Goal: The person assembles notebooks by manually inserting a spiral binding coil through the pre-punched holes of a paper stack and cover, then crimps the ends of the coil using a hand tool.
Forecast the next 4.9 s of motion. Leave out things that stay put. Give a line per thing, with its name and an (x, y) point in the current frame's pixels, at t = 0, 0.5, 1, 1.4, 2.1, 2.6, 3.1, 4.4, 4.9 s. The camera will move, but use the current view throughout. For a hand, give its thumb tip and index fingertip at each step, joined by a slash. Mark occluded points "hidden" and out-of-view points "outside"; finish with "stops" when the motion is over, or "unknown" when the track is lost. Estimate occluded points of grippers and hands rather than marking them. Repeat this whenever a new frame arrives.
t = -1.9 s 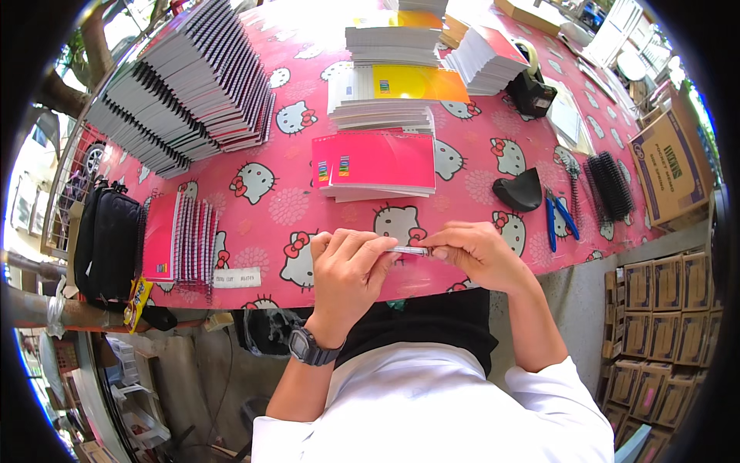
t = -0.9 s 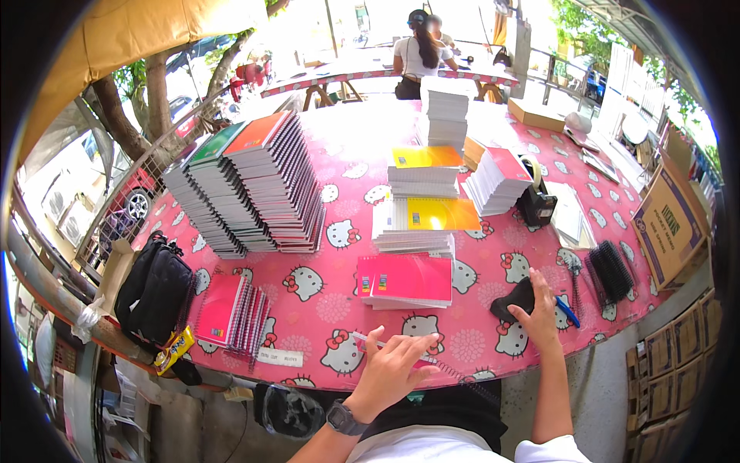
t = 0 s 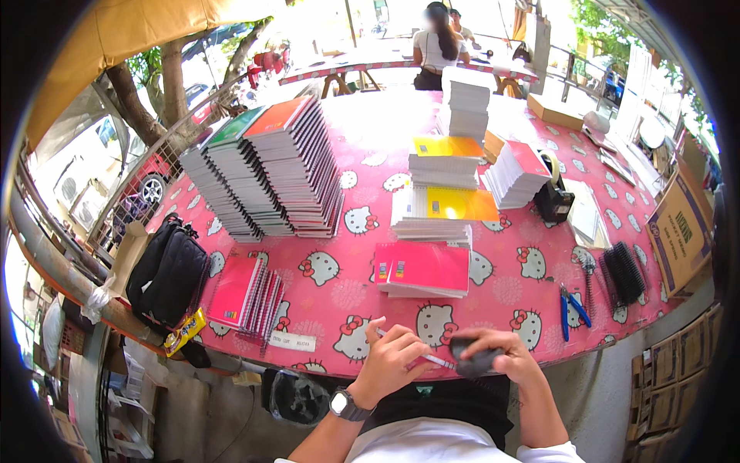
black rubber pad: (474, 357) (460, 364) (467, 335) (508, 325) (454, 369) (477, 327) (479, 355) (440, 338) (497, 308)
black spiral coil: (453, 367) (433, 362) (460, 364) (479, 358) (442, 337) (471, 361) (453, 364) (451, 355) (440, 338)
left hand: (432, 362)/(428, 353) (433, 364)/(428, 337) (433, 359)/(433, 349) (435, 352)/(437, 342) (431, 336)/(436, 326) (443, 354)/(444, 349) (436, 358)/(430, 345) (408, 340)/(406, 320) (408, 339)/(407, 321)
right hand: (481, 365)/(464, 349) (471, 369)/(452, 351) (472, 355)/(468, 326) (526, 344)/(506, 317) (463, 400)/(450, 378) (501, 333)/(478, 320) (498, 359)/(465, 345) (452, 341)/(439, 333) (490, 325)/(503, 302)

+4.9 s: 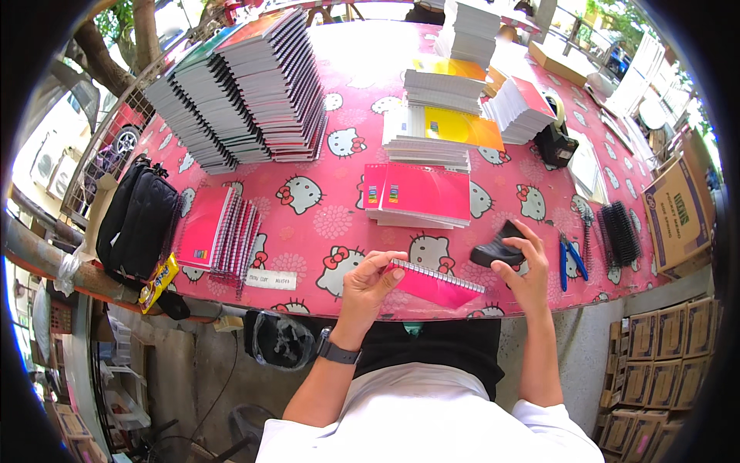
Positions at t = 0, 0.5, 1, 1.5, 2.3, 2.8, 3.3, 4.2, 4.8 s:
black rubber pad: (497, 248) (508, 255) (508, 255) (508, 255) (522, 235) (532, 233) stops
pink notebook: (432, 286) (437, 283) (423, 300) (292, 253) (210, 213) (202, 223) stops
pink notebook: (425, 192) (425, 192) (425, 192) (425, 192) (425, 192) (425, 192) (436, 191) (435, 189) (433, 222)
black spiral coil: (438, 275) (454, 283) (449, 299) (302, 240) (223, 222) (219, 226) stops
left hand: (401, 275)/(401, 254) (427, 287)/(422, 273) (431, 300)/(428, 288) (227, 223)/(240, 216) (233, 235)/(188, 190) (399, 221)/(402, 194) (423, 219)/(427, 196) (437, 217)/(428, 193) (429, 255)/(431, 230)
right hand: (490, 265)/(504, 241) (435, 293)/(444, 269) (423, 308)/(449, 289) (476, 275)/(498, 225) (510, 255)/(525, 238) (479, 256)/(479, 247) (478, 257)/(481, 250) (463, 238)/(473, 198) (463, 233)/(457, 223)

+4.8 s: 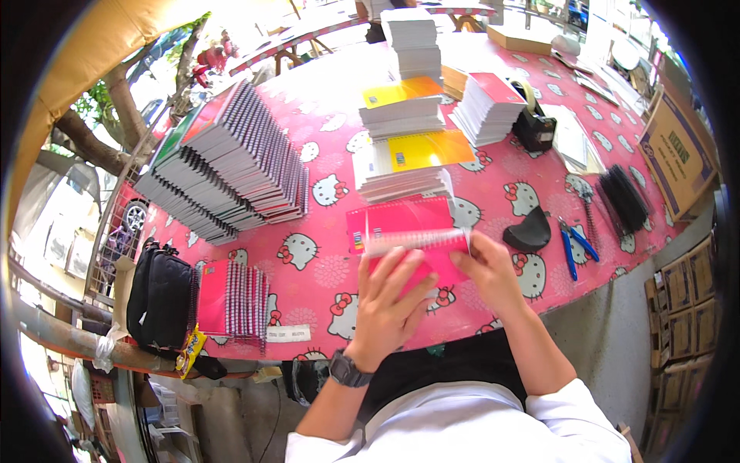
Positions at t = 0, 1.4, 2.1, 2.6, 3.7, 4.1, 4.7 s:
pink notebook: (419, 255) (410, 310) (438, 300) (438, 300) (436, 302) (438, 306) (434, 313)
black spiral coil: hidden hidden (577, 201) (575, 203) (475, 288) (473, 292) (466, 298)
left hand: (423, 286)/(417, 263) (400, 309)/(386, 287) (414, 313)/(426, 301) (413, 305)/(421, 294) (429, 302)/(432, 293) (442, 305)/(436, 294) (443, 303)/(437, 294)
right hand: (452, 256)/(446, 246) (438, 286)/(440, 277) (582, 207)/(585, 207) (589, 213)/(587, 182) (487, 294)/(477, 288) (485, 293)/(470, 289) (460, 305)/(455, 287)

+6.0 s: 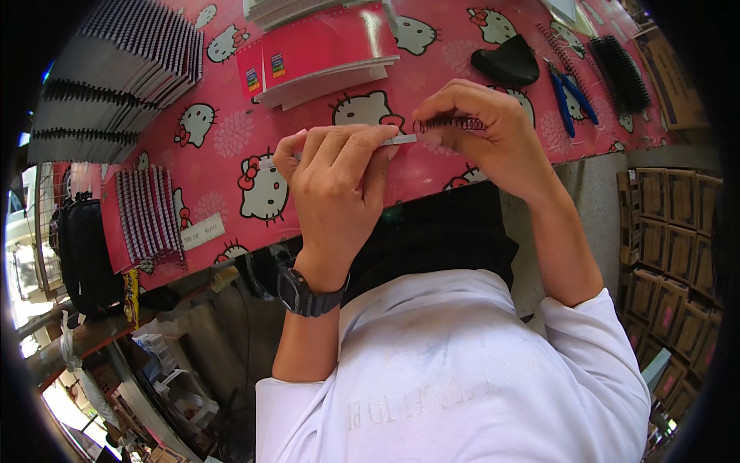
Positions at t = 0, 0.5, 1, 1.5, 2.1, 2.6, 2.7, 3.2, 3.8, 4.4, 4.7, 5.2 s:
black rubber pad: (506, 63) (506, 63) (502, 69) (455, 149) (408, 134) (380, 141) (386, 136) (357, 148) (510, 74) stops
pink notebook: (387, 142) (385, 136) (340, 158) (363, 175) (354, 175) (335, 174) (337, 169) (343, 166) (370, 159) (359, 222) (360, 246) (278, 198)
black spiral coil: (451, 123) (444, 134) (457, 170) (425, 182) (408, 183) (371, 177) (377, 168) (327, 153) (380, 140) (361, 206) (327, 216) (252, 185)
left hand: (387, 145)/(391, 134) (398, 146)/(402, 124) (416, 164)/(409, 149) (385, 179)/(368, 165) (380, 183)/(337, 120) (311, 164)/(276, 128) (306, 161)/(280, 130) (302, 159)/(289, 133) (328, 160)/(318, 130) (335, 212)/(324, 199) (327, 220)/(313, 210) (195, 217)/(200, 207)
right hand: (429, 137)/(417, 120) (430, 137)/(409, 102) (492, 95)/(515, 57) (485, 170)/(439, 137) (424, 191)/(396, 153) (395, 165)/(373, 135) (397, 156)/(372, 133) (384, 155)/(357, 129) (428, 115)/(441, 52) (334, 238)/(337, 192) (322, 239)/(335, 207) (325, 190)/(329, 55)

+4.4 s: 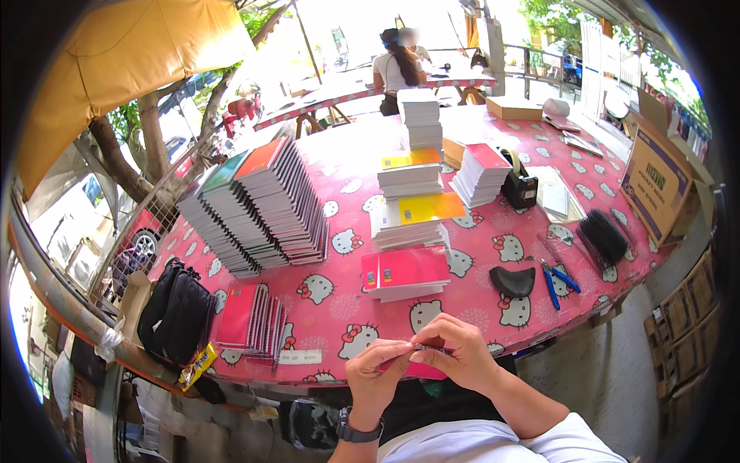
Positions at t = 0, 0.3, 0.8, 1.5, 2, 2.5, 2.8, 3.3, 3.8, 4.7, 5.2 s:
pink notebook: (421, 361) (418, 376) (378, 344) (236, 310) (240, 307) (235, 314) stops
pink notebook: (413, 266) (413, 266) (413, 266) (413, 266) (413, 266) (418, 263) (428, 293) (413, 315) (429, 312) (422, 317) (413, 322)
black spiral coil: (425, 347) (407, 352) (372, 331) (217, 310) hidden hidden hidden hidden hidden hidden hidden
black spiral coil: hidden hidden hidden hidden hidden hidden hidden (539, 244) (555, 250) (461, 301) (452, 311)
left hand: (410, 353)/(407, 344) (404, 358)/(399, 350) (332, 336)/(331, 334) (231, 321)/(207, 313) (273, 311)/(261, 303) (415, 286)/(413, 271) (423, 311)/(424, 301) (402, 319)/(386, 304) (431, 320)/(444, 306) (424, 319)/(428, 308) (446, 324)/(442, 309)
right hand: (412, 357)/(416, 339) (405, 359)/(413, 347) (410, 339)/(421, 280) (447, 330)/(442, 312) outside (473, 397)/(470, 397) (463, 285)/(455, 285) (430, 307)/(433, 303) (563, 248)/(567, 244) (461, 312)/(450, 304) (453, 313)/(442, 290)

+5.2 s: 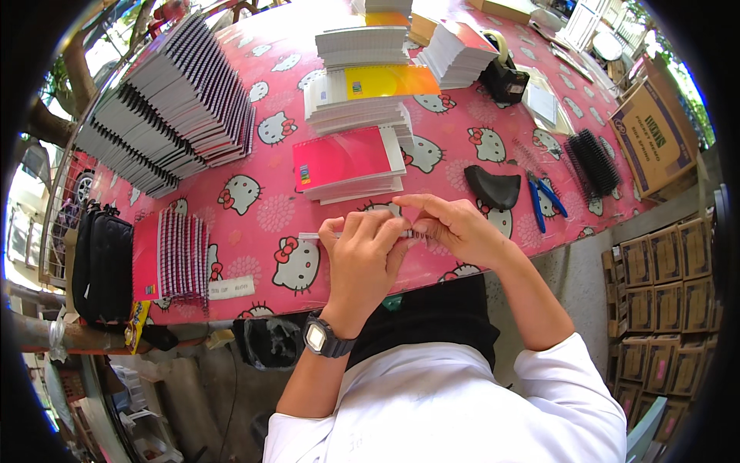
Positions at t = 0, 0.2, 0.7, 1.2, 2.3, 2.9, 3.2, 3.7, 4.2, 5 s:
black rubber pad: (493, 188) (484, 183) (465, 189) (417, 232) (377, 241) (460, 195) (460, 195) (460, 195) (448, 201) (488, 180)
pink notebook: (364, 236) (365, 238) (379, 230) (377, 251) (385, 255) (384, 248) (376, 259) (365, 263) (123, 284) (144, 256)
black spiral coil: (425, 235) (439, 248) (439, 237) (418, 259) (398, 260) (406, 249) (396, 259) (367, 267) (121, 272) (161, 254)
left hand: (409, 240)/(403, 218) (413, 242)/(404, 225) (392, 237)/(384, 224) (388, 261)/(378, 240) (378, 260)/(345, 240) (386, 257)/(369, 247) (381, 265)/(365, 256) (367, 275)/(349, 263) (86, 231)/(94, 229) (355, 186)/(356, 161)
right hand: (418, 225)/(404, 192) (472, 178)/(495, 153) (469, 194)/(466, 186) (440, 254)/(421, 237) (397, 247)/(382, 233) (378, 265)/(385, 237) (367, 278)/(385, 248) (358, 287)/(361, 261) (427, 214)/(429, 174) (427, 206)/(425, 192)

